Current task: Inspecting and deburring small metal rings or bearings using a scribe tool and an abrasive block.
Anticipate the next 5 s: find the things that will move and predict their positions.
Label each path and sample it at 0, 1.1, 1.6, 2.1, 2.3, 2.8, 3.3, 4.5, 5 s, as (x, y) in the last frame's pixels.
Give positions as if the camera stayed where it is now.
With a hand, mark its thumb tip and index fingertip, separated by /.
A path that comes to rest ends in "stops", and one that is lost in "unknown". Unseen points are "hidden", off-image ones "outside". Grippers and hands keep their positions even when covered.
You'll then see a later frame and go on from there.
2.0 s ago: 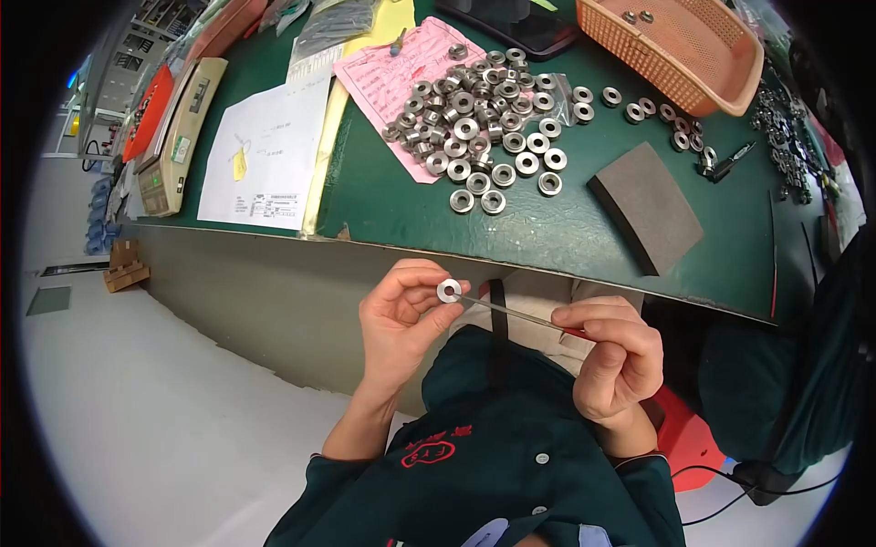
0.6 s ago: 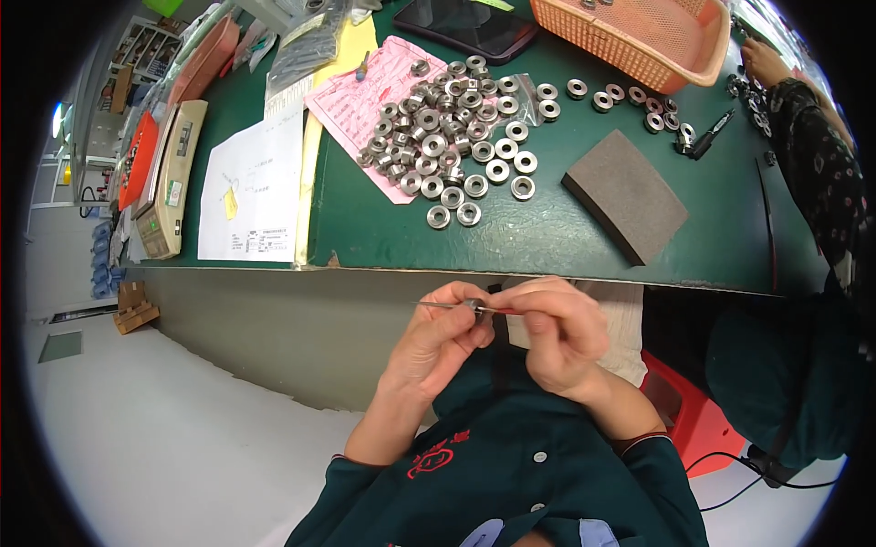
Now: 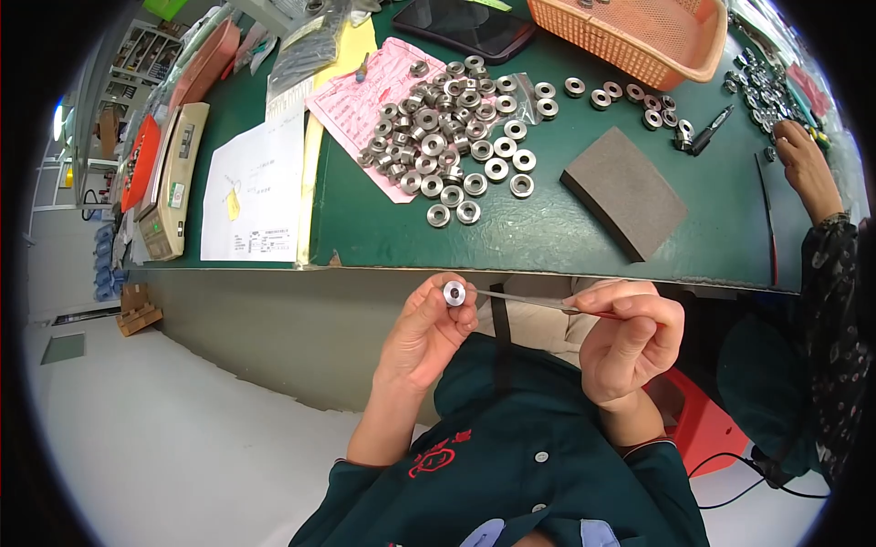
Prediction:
small steel ring: (454, 293) (448, 291) (463, 302) (414, 289) (431, 290) (445, 300) (453, 294) (414, 285) (431, 290)
red-handled needle file: (550, 304) (552, 303) (501, 310) (616, 263) (538, 304) (504, 312) (503, 320) (570, 324) (537, 319)
left hand: (425, 293)/(456, 286) (432, 305)/(441, 270) (449, 327)/(463, 290) (406, 312)/(409, 268) (418, 316)/(420, 268) (442, 332)/(447, 281) (445, 322)/(452, 275) (397, 286)/(410, 263) (419, 297)/(427, 267)
right hand: (640, 329)/(617, 302) (644, 337)/(631, 314) (550, 317)/(559, 307) (710, 298)/(688, 290) (636, 345)/(620, 318) (536, 328)/(553, 314) (570, 358)/(566, 327) (677, 327)/(648, 316) (619, 336)/(606, 321)

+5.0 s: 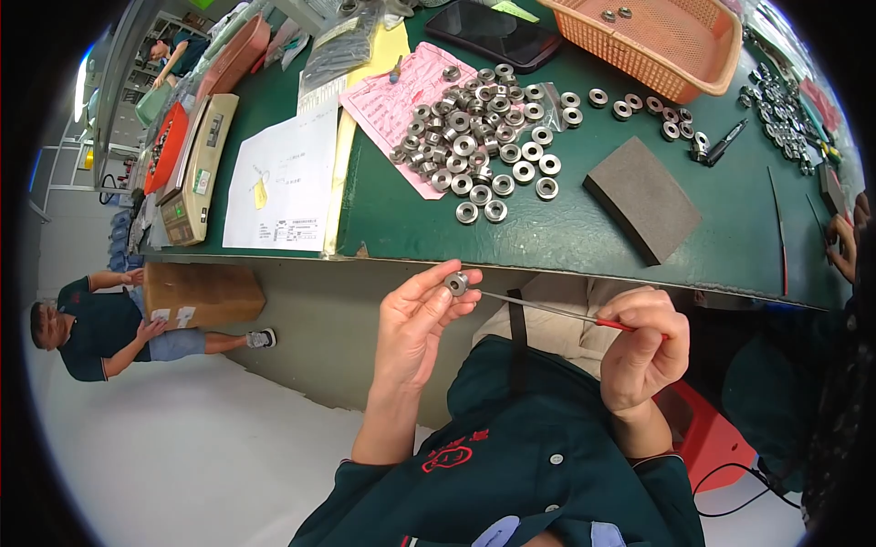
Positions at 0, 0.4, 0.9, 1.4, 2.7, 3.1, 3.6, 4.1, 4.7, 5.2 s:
small steel ring: (456, 284) (462, 287) (476, 297) (465, 291) (481, 284) (476, 278) (488, 291) (482, 295) (517, 306) (519, 303)
red-handled needle file: (558, 312) (531, 315) (496, 309) (531, 311) (662, 301) (625, 316) (586, 315) (667, 302) hidden hidden
left hand: (444, 290)/(453, 262) (449, 296)/(455, 266) (458, 305)/(477, 285) (437, 284)/(467, 287) (460, 284)/(483, 267) (451, 270)/(482, 267) (456, 277)/(497, 286) (456, 273)/(492, 302) (495, 287)/(527, 315) (497, 274)/(531, 309)
right hand: (635, 330)/(623, 317) (577, 345)/(581, 324) (570, 338)/(558, 320) (579, 332)/(580, 318) (748, 345)/(721, 316) (728, 338)/(699, 320) (632, 320)/(626, 312) (761, 344)/(735, 314) (519, 315)/(529, 296) (538, 287)/(533, 296)

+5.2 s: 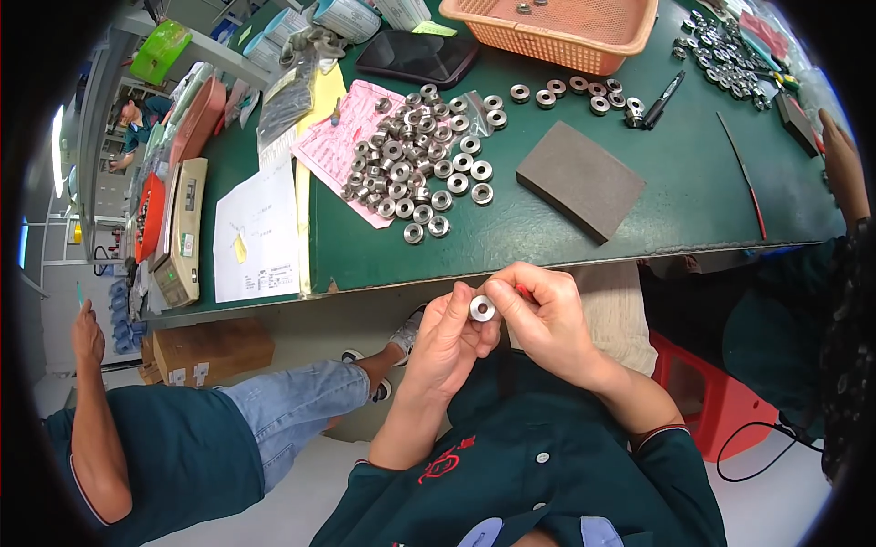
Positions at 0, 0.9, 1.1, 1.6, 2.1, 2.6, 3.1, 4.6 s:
small steel ring: (482, 308) (478, 257) (457, 141) (494, 19) (494, 19) (494, 19) (494, 19) hidden
gray abrasive block: (580, 179) (580, 179) (580, 179) (580, 179) (580, 179) (580, 179) (578, 180) (538, 222)
small steel ring: (482, 171) (482, 171) (482, 171) (482, 171) (482, 171) (482, 171) (482, 171) (409, 273)
left hand: (448, 284)/(490, 311) (491, 262)/(478, 237) (430, 108)/(476, 120) outside (440, 127)/(435, 112) (438, 154)/(432, 149) (483, 201)/(469, 168) (384, 276)/(409, 260)
right hand: (487, 289)/(486, 298) (582, 298)/(576, 301) (593, 307)/(588, 311) (601, 327)/(601, 327) (620, 237)/(646, 187) (633, 152)/(622, 134) (574, 249)/(603, 146) (548, 273)/(570, 183)

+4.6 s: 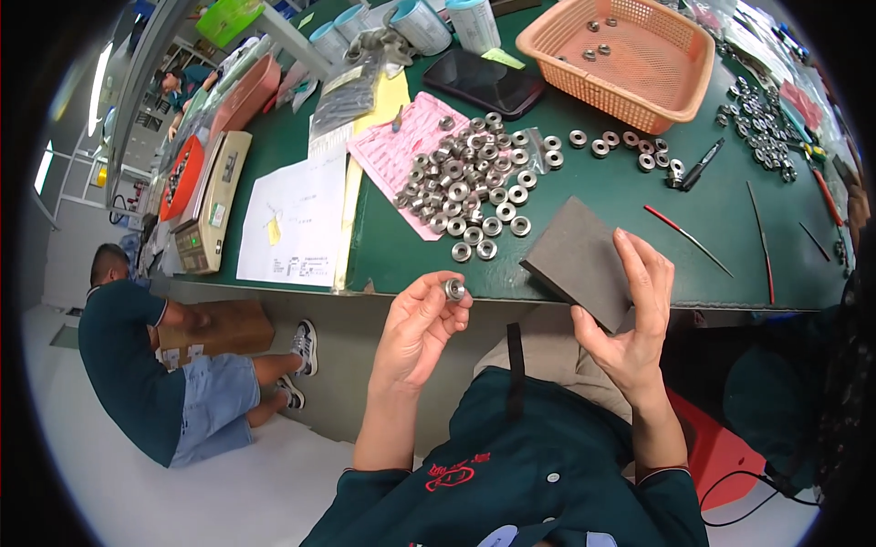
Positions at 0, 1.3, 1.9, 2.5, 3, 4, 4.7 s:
gray abrasive block: (583, 263) (544, 322) (524, 346) (509, 358) (506, 369) (529, 364) (605, 373)
small steel ring: (454, 289) (472, 313) (473, 317) (457, 326) (431, 275) (441, 248) (437, 247)
left hand: (430, 288)/(453, 276) (463, 324)/(468, 294) (465, 332)/(466, 301) (452, 340)/(449, 311) (432, 286)/(419, 262) (435, 263)/(422, 241) (555, 235)/(563, 207)
right hand: (582, 310)/(618, 233) (553, 366)/(566, 296) (535, 390)/(519, 334) (519, 398)/(499, 344) (516, 409)/(497, 355) (539, 409)/(530, 353) (599, 415)/(605, 352)

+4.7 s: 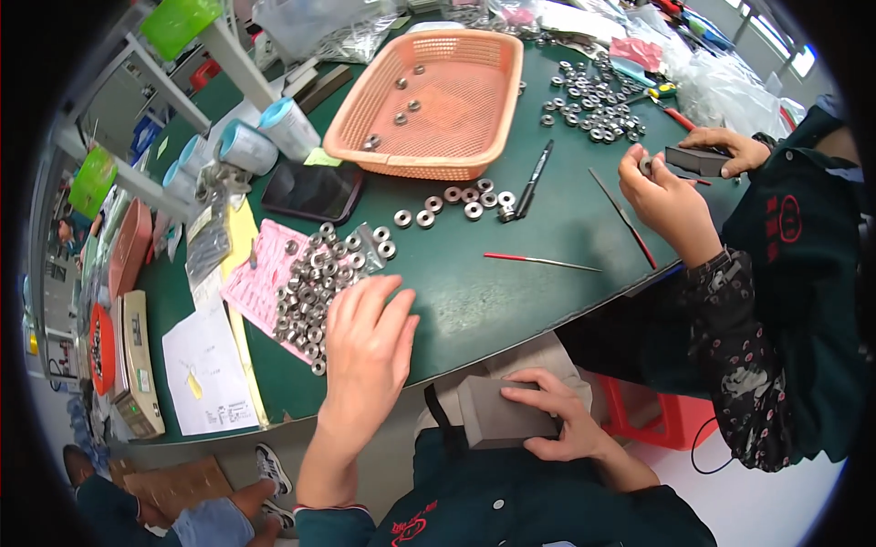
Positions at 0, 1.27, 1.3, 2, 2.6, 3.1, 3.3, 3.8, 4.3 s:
gray abrasive block: (508, 412) (627, 301) (629, 302) (605, 303) (578, 330) (600, 327) (609, 317) (620, 312) (620, 307)
left hand: (406, 323)/(402, 298) (448, 291)/(446, 270) (454, 290)/(453, 269) (431, 287)/(423, 268) (503, 216)/(506, 202) (436, 244)/(437, 241) (375, 271)/(365, 247) (502, 254)/(461, 189) (438, 264)/(438, 219)
right hand: (523, 444)/(499, 395) (663, 348)/(630, 282) (661, 351)/(628, 286) (641, 345)/(600, 283) (611, 370)/(574, 308) (629, 373)/(598, 308) (641, 361)/(608, 298) (649, 359)/(619, 295) (650, 352)/(620, 290)

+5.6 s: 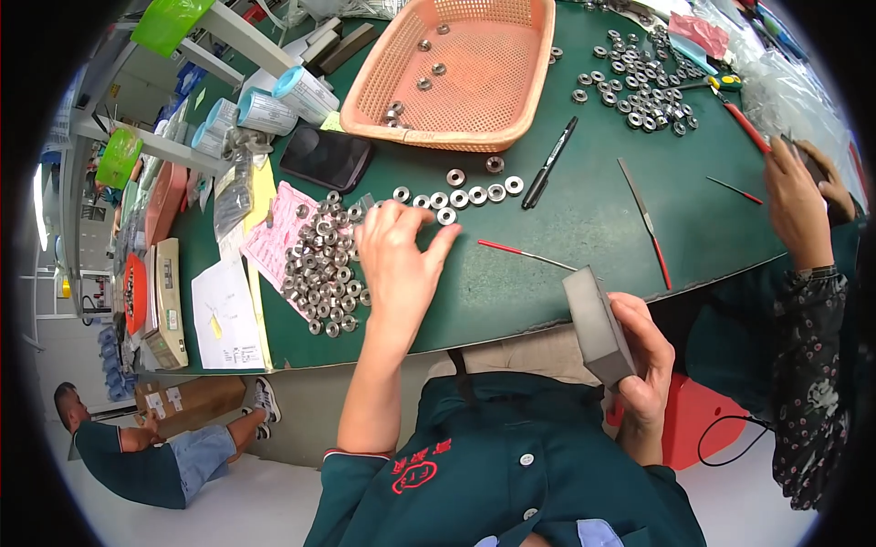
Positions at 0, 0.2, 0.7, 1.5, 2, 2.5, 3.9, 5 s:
gray abrasive block: (600, 327) (604, 329) (581, 328) (495, 350) (433, 396) (405, 382) (536, 280) (535, 249)
small steel ring: (446, 216) (446, 216) (439, 269) (391, 353) (370, 391) (369, 396) (449, 290) (446, 274)
left hand: (446, 231)/(423, 223) (461, 225)/(436, 212) (440, 281)/(425, 263) (354, 493)/(348, 493) (365, 397)/(372, 376) (353, 394)/(377, 378) (436, 300)/(442, 271) (427, 274)/(449, 261)
right hand: (619, 391)/(606, 307) (621, 393)/(611, 309) (602, 389)/(589, 306) (523, 425)/(504, 323) (460, 429)/(428, 384) (437, 413)/(398, 371) (537, 326)/(554, 263) (528, 301)/(550, 236)

